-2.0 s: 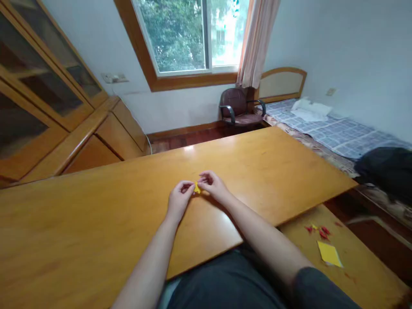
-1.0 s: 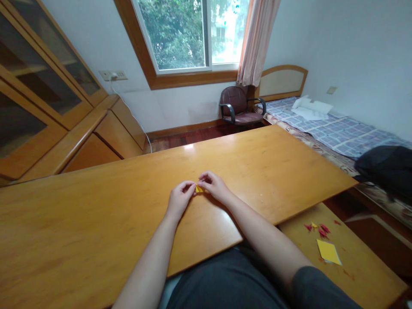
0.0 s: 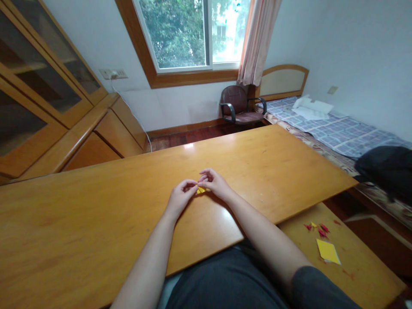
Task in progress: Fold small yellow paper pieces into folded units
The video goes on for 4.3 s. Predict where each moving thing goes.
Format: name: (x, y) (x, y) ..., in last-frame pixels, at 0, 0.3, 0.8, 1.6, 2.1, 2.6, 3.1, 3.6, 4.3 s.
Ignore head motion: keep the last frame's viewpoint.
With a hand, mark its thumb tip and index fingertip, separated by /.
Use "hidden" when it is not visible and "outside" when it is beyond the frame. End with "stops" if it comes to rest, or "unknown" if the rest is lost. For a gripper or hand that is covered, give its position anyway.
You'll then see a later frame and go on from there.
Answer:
small folded yellow paper: (200, 190) (196, 184) (197, 182) (198, 182) (198, 181) (198, 183) (197, 181) (197, 183) (197, 186)
left hand: (198, 187)/(197, 186) (194, 184)/(192, 182) (193, 183)/(191, 181) (195, 183)/(192, 180) (196, 185)/(193, 179) (195, 186)/(193, 180) (195, 184)/(192, 179) (192, 181)/(193, 184) (197, 187)/(197, 182)

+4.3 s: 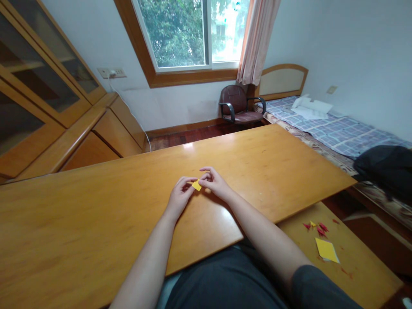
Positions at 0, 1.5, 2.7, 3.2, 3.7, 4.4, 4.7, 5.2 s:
right hand: (199, 183)/(201, 172) (198, 185)/(197, 186) stops

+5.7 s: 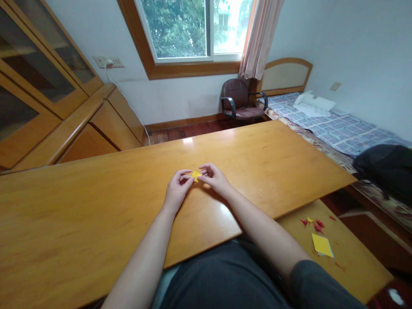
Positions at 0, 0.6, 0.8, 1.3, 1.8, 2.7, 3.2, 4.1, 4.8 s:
left hand: (195, 179)/(191, 173) (196, 180)/(193, 183) (197, 180)/(194, 183) (197, 180)/(194, 182) (198, 180)/(195, 184) (200, 183)/(197, 187) (196, 184)/(193, 186) (192, 177)/(190, 181) (194, 179)/(190, 176)

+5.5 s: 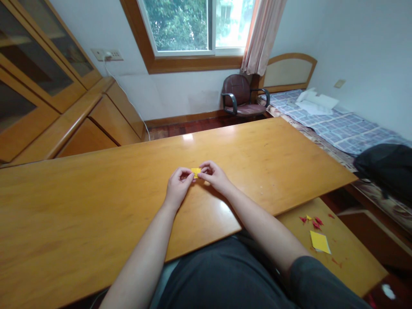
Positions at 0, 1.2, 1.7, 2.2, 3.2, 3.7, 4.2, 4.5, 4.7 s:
left hand: (194, 175)/(192, 175) (196, 175)/(191, 171) (193, 174)/(188, 168) (193, 174)/(189, 168) stops

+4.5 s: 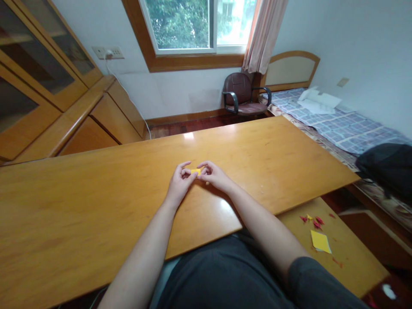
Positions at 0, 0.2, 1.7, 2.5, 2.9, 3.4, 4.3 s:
right hand: (198, 177)/(199, 169) (198, 178)/(198, 169) (199, 175)/(201, 178) (197, 179)/(199, 183) (199, 176)/(202, 180) (198, 177)/(201, 180) (201, 172)/(204, 176)

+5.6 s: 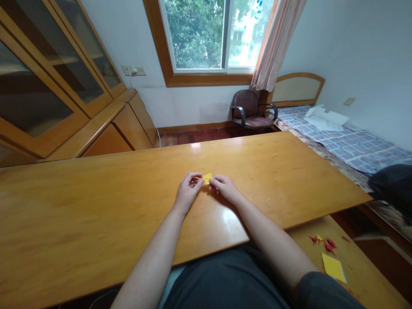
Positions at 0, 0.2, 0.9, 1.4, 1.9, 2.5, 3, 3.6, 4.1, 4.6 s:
small folded yellow paper: (207, 179) (209, 177) (210, 175) (209, 175) (205, 180) (206, 180) (204, 179) (203, 180) (200, 180) (202, 186)
left hand: (203, 181)/(202, 177) (203, 181)/(205, 175) (207, 184)/(210, 174) (203, 183)/(208, 175) (202, 180)/(200, 170) (205, 182)/(203, 177) (202, 180)/(199, 172) (202, 180)/(198, 172) (200, 178)/(196, 171) (204, 183)/(203, 174)
right hand: (209, 180)/(211, 188) (211, 178)/(212, 186) (212, 177)/(211, 184) (211, 176)/(211, 184) (206, 182)/(208, 190) (210, 182)/(208, 182) (208, 187)/(203, 185) (207, 189)/(202, 188) (210, 186)/(203, 183) (208, 188)/(204, 188)

